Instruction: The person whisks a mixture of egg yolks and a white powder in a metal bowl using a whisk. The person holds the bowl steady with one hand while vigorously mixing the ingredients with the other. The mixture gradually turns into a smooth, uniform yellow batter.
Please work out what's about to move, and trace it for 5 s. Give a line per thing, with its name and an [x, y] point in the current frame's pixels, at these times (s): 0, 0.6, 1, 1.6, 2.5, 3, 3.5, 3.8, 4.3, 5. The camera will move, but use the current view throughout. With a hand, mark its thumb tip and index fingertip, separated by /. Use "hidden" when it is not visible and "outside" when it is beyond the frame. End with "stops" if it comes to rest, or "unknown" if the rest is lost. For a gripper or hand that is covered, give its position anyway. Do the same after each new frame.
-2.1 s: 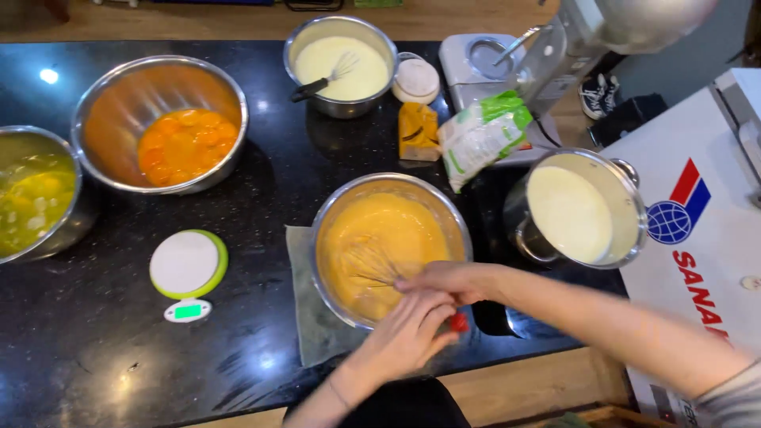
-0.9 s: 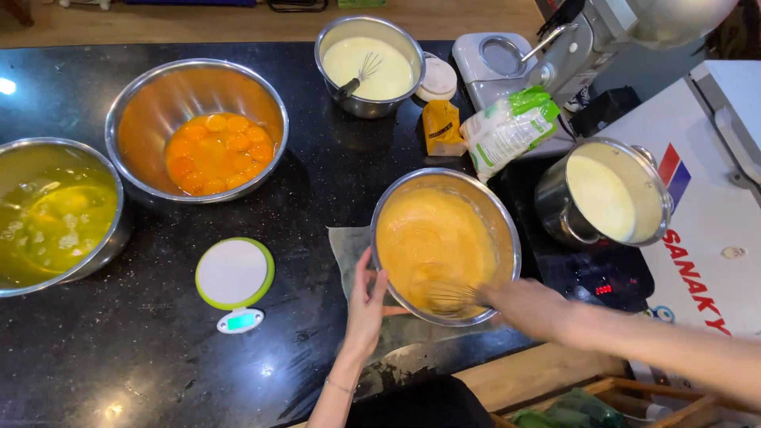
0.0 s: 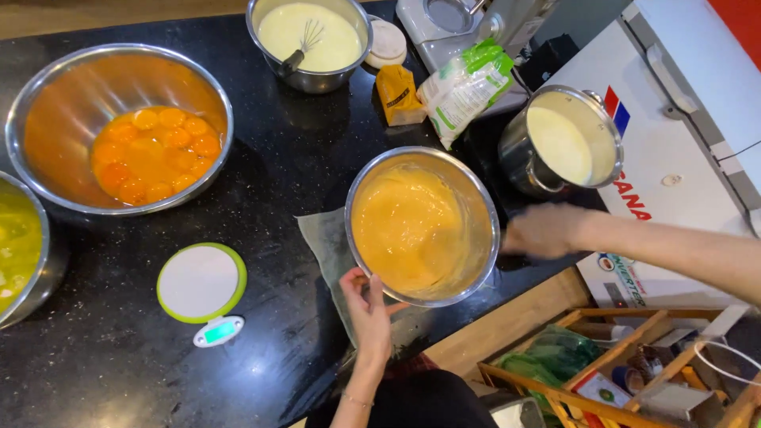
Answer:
steel whisk with red-tipped handle: [490, 245] [474, 266] [480, 218] [441, 199] [494, 232] [464, 268] [476, 264] [449, 203] [448, 195] [462, 271]
left hand: [375, 278]/[367, 271] [378, 277]/[363, 262] [379, 279]/[361, 264] [381, 274]/[363, 259] [379, 278]/[367, 266] [376, 278]/[364, 269] [375, 279]/[377, 281] [376, 280]/[382, 284] stops
right hand: [500, 245]/[501, 249] [462, 263]/[473, 277] [487, 230]/[492, 224] [438, 202]/[439, 205] [482, 248]/[524, 238] [480, 272]/[472, 270] [489, 272]/[479, 275] [442, 207]/[455, 213] [444, 202]/[455, 205] [473, 274]/[477, 278]

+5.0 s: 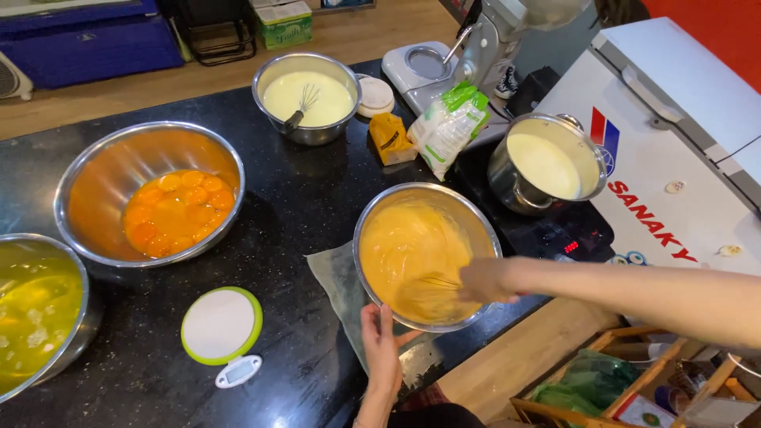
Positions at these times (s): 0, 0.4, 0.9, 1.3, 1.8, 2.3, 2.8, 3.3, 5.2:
steel whisk with red-tipped handle: [461, 289] [470, 285] [484, 258] [467, 267] [472, 227] [468, 214] [469, 202] [457, 210] [457, 238]
metal bowl of yellow batter: [428, 257] [428, 256] [420, 248] [413, 245] [418, 246] [421, 243] [423, 244] [419, 250] [394, 261]
left hand: [382, 304]/[388, 310] [382, 304]/[387, 307] [389, 302]/[371, 290] [385, 298]/[353, 280] [383, 294]/[352, 277] [382, 292]/[354, 275] [381, 290]/[354, 267] [377, 294]/[349, 272] [342, 257]/[331, 250]
right hand: [473, 291]/[477, 295] [470, 289]/[485, 290] [492, 261]/[487, 266] [473, 260]/[477, 260] [478, 228]/[482, 228] [469, 226]/[469, 211] [468, 226]/[480, 213] [466, 222]/[464, 221] [459, 204]/[460, 225]

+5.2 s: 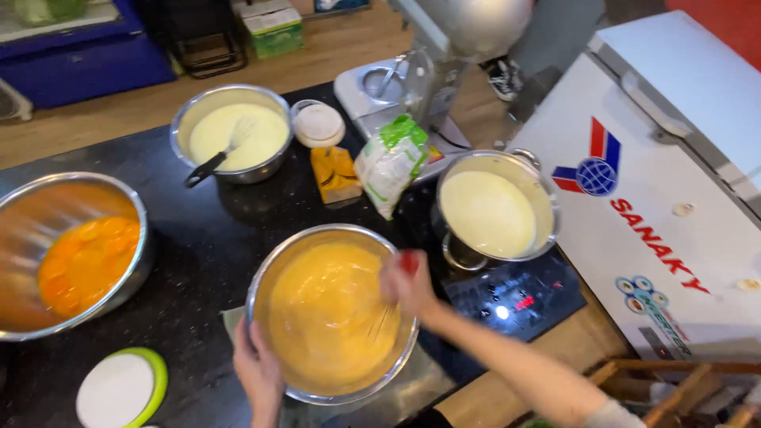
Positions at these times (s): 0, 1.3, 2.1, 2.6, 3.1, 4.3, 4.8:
steel whisk with red-tipped handle: [392, 297] [416, 322] stops
left hand: [252, 325]/[249, 313] [360, 307]/[338, 283] [454, 297]/[448, 281] [466, 284]/[450, 267] [459, 271]/[443, 255] [462, 227]/[444, 219] [456, 236]/[439, 227]
right hand: [394, 260]/[393, 285] [524, 306]/[511, 307] [583, 225]/[573, 215] [591, 207]/[580, 194] [588, 209]/[581, 195] [581, 206]/[573, 190] [604, 199]/[598, 184]

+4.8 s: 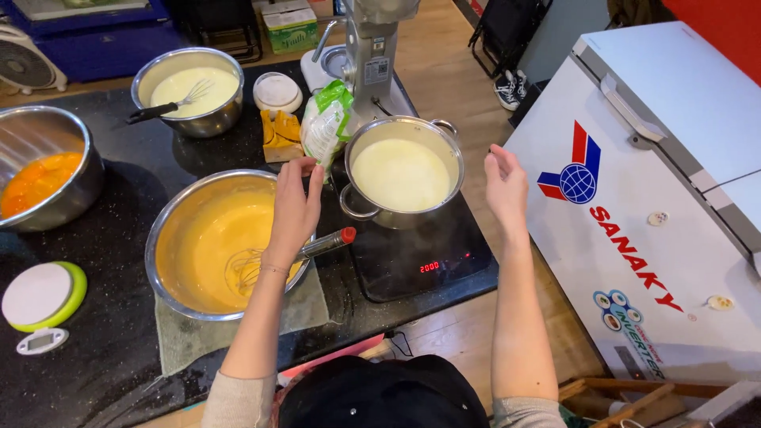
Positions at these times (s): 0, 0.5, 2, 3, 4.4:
steel whisk with red-tipped handle: [297, 254] [297, 254] [253, 192] [253, 247] [235, 259]
metal bowl of yellow batter: [230, 245] [230, 245] [261, 246] [252, 243] [254, 246]
left hand: [320, 166]/[315, 163] [335, 237]/[322, 217] [161, 207]/[177, 202] [152, 205]/[169, 200] [149, 210]/[160, 197]
right hand: [488, 156]/[490, 145] [400, 204]/[380, 215] [253, 139]/[247, 165] [272, 193]/[277, 220] [222, 230]/[226, 242]

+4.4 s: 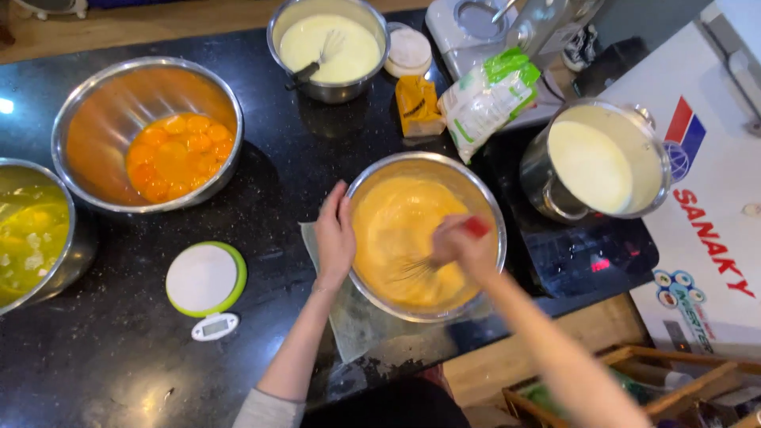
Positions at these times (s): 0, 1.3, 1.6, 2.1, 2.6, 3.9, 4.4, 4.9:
steel whisk with red-tipped handle: [435, 257] [426, 218] [479, 189] [459, 170] [483, 203] [608, 405] stops
metal bowl of yellow batter: [423, 237] [424, 237] [421, 237] [417, 236] [419, 235] [549, 349] [535, 348] [520, 346]
gray-green cloth: [361, 316] [361, 316] [361, 316] [361, 316] [361, 316] [388, 291] [293, 347] [397, 230]
left hand: [345, 201]/[345, 184] [349, 199]/[357, 192] [356, 202]/[357, 193] [356, 200]/[357, 191] [355, 205]/[351, 217] [449, 322]/[439, 275] [368, 368]/[353, 324] [458, 257]/[462, 221]
right hand: [436, 229]/[448, 244] [414, 196]/[418, 224] [482, 156]/[488, 180] [464, 132]/[467, 153] [504, 168]/[503, 195] outside unknown

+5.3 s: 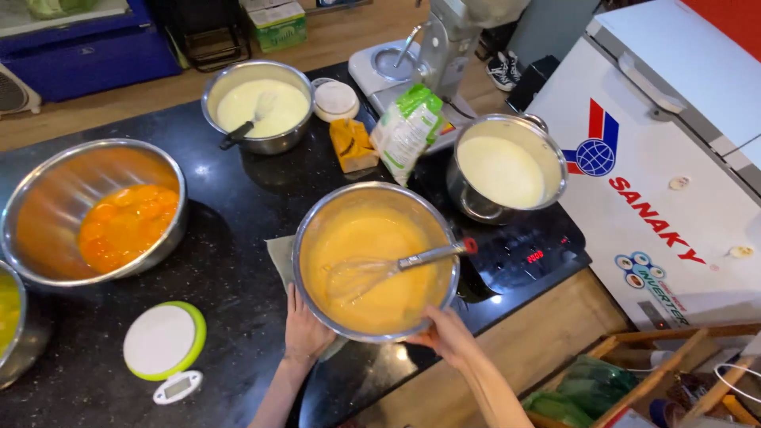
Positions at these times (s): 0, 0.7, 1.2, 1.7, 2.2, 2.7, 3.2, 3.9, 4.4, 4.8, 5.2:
steel whisk with red-tipped handle: [402, 264] [402, 264] [387, 192] [401, 199] [389, 183] [377, 216] [402, 248] stops
metal bowl of yellow batter: [376, 262] [356, 249] [360, 251] [361, 245] stops
gray-green cloth: [304, 304] [350, 339] stops
left hand: [343, 313]/[321, 277] [279, 244]/[279, 238] [285, 249]/[286, 244] [282, 247]/[287, 242] [282, 246]/[288, 240] [278, 250]/[288, 257] [272, 251]/[268, 244] [415, 180]/[415, 170] [464, 182]/[464, 170] [446, 181]/[442, 175] [459, 175]/[451, 172]
right hand: [417, 314]/[407, 303] [394, 203]/[400, 192] [393, 157]/[400, 173] [397, 158]/[407, 176] [404, 153]/[407, 178] [398, 196]/[398, 210] [485, 255]/[487, 242] [606, 170]/[600, 162] [601, 143]/[591, 136] [604, 148]/[598, 137] [596, 146]/[588, 138]

